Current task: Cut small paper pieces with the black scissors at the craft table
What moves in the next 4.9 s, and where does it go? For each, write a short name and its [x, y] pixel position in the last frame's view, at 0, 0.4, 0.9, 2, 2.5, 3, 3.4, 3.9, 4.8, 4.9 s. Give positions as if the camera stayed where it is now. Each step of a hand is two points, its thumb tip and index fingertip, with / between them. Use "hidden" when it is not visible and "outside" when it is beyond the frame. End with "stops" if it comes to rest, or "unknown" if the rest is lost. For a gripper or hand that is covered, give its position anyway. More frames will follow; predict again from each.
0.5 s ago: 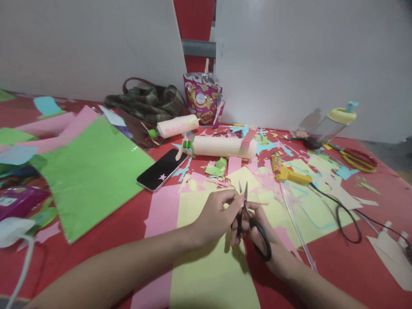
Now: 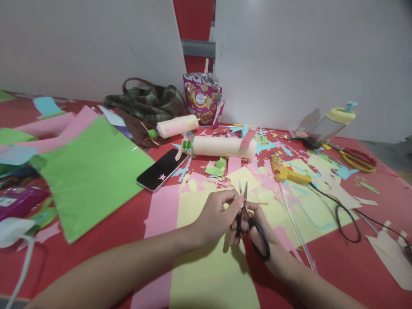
black-handled scissors: [248, 219] [247, 218] [246, 219] [254, 203] [260, 201] [260, 200] [261, 199] [261, 199] [257, 196] [258, 196]
small pink paper cutout: [242, 199] [242, 199] [242, 199] [241, 204] [247, 212] [243, 211] [247, 208] [244, 207] [243, 203] [243, 202]
left hand: [242, 197]/[239, 216] [243, 199]/[241, 218] [244, 199]/[241, 217] [245, 203]/[242, 218] [249, 215]/[247, 231] [244, 205]/[236, 216] [248, 207]/[242, 219] [245, 204]/[237, 218] [242, 199]/[236, 213] [242, 199]/[235, 212]
right hand: [254, 227]/[242, 217] [252, 226]/[241, 217] [250, 227]/[240, 216] [254, 209]/[255, 202] [248, 213]/[261, 199] [247, 212]/[260, 198] [250, 210]/[263, 197] [248, 208]/[263, 196] [254, 200]/[261, 197] [255, 200]/[260, 198]

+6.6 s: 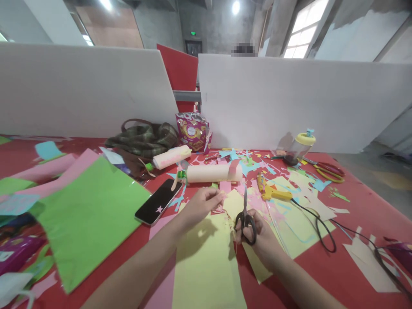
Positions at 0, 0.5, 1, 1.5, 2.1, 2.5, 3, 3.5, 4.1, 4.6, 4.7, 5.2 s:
black-handled scissors: [245, 216] [242, 221] [236, 231] [236, 229] [235, 229] [235, 229] [235, 230] [235, 231] [235, 231] [235, 229] stops
small pink paper cutout: [223, 195] [224, 196] [225, 206] [227, 206] [227, 207] [227, 207] [227, 208] [226, 209] [227, 209] [228, 208] stops
left hand: [226, 195]/[218, 207] [224, 198]/[214, 212] [222, 204]/[211, 214] [224, 207]/[213, 214] [224, 208]/[214, 216] [224, 208]/[214, 217] [224, 208]/[215, 220] [224, 209]/[217, 222] [225, 208]/[217, 222] [226, 209]/[217, 221] [226, 209]/[217, 221] [229, 208]/[220, 221]
right hand: [245, 229]/[248, 227] [257, 240]/[243, 227] [251, 248]/[236, 235] [251, 246]/[237, 235] [251, 247]/[237, 235] [250, 247]/[237, 236] [250, 245]/[236, 237] [248, 244]/[236, 238] [250, 245]/[235, 238] [252, 244]/[236, 237] [252, 244]/[235, 238] [256, 241]/[236, 235]

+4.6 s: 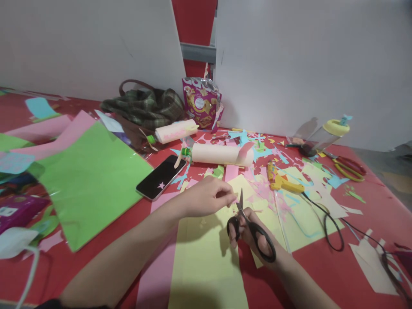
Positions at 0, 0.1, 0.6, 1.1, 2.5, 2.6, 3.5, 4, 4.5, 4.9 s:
left hand: [235, 198]/[223, 208] [235, 198]/[223, 209] [239, 197]/[227, 209] [238, 197]/[227, 208] [231, 200]/[224, 211] [232, 201]/[225, 210] [236, 200]/[228, 212] [240, 199]/[232, 212] [244, 197]/[236, 212] [244, 198]/[241, 212]
right hand: [265, 242]/[243, 228] [265, 242]/[242, 228] [270, 240]/[244, 227] [266, 239]/[244, 227] [257, 245]/[246, 232] [258, 244]/[245, 231] [257, 242]/[244, 230] [256, 237]/[245, 227] [259, 232]/[245, 224] [257, 231]/[244, 224]

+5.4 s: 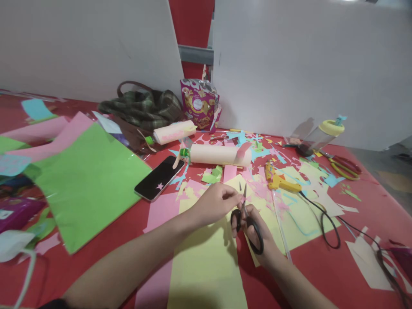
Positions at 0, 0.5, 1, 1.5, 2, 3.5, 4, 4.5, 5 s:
black-handled scissors: [245, 215] [245, 215] [253, 208] [257, 208] [256, 211] [247, 211] [240, 219] stops
small pink paper cutout: [242, 199] [242, 199] [242, 208] [242, 219] [241, 222] [235, 193] [235, 195] stops
left hand: [242, 197]/[241, 212] [241, 196]/[240, 211] [242, 205]/[235, 221] [242, 222]/[232, 233] [241, 224]/[233, 235] [235, 194]/[222, 202] [234, 194]/[220, 202] [232, 197]/[224, 208] [233, 198]/[225, 208]
right hand: [251, 228]/[243, 223] [249, 227]/[245, 222] [255, 217]/[253, 215] [243, 219]/[254, 210] [241, 222]/[252, 211] [244, 220]/[248, 213] [251, 237]/[240, 221] stops

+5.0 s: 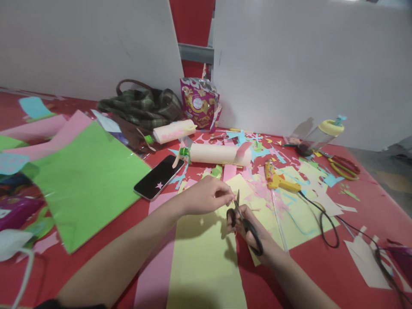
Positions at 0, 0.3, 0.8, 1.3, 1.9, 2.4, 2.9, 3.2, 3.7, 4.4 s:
left hand: [233, 197]/[224, 208] [233, 196]/[225, 207] [232, 198]/[224, 209] [230, 198]/[221, 209] [230, 198]/[220, 208] [231, 197]/[221, 208] [235, 197]/[225, 208] [240, 197]/[229, 208] [241, 196]/[237, 210] [243, 195]/[237, 212]
right hand: [250, 236]/[239, 221] [252, 235]/[239, 222] [251, 235]/[240, 225] [248, 232]/[241, 227] [245, 233]/[241, 227] [245, 230]/[242, 225] [247, 228]/[243, 223] [252, 226]/[243, 222] [251, 223]/[244, 221] [248, 222]/[244, 221]

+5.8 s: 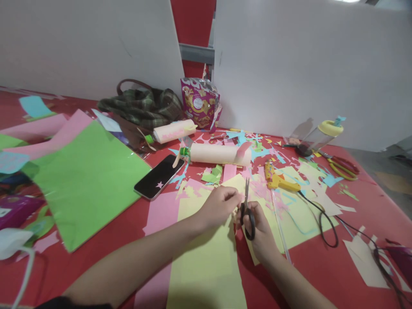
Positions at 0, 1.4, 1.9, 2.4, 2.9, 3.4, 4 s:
black-handled scissors: [247, 210] [255, 207] [255, 205] [241, 216] stops
small pink paper cutout: [242, 197] [239, 215] [240, 212] [233, 189] [235, 194] stops
left hand: [242, 197]/[234, 210] [235, 205]/[228, 213] [240, 209]/[233, 218] [233, 187]/[230, 197] [234, 192]/[228, 203] stops
right hand: [245, 213]/[247, 215] [242, 215]/[252, 209] [242, 214]/[253, 208] [247, 230]/[239, 217] [250, 231]/[240, 217] [250, 231]/[240, 218] [249, 226]/[242, 219]

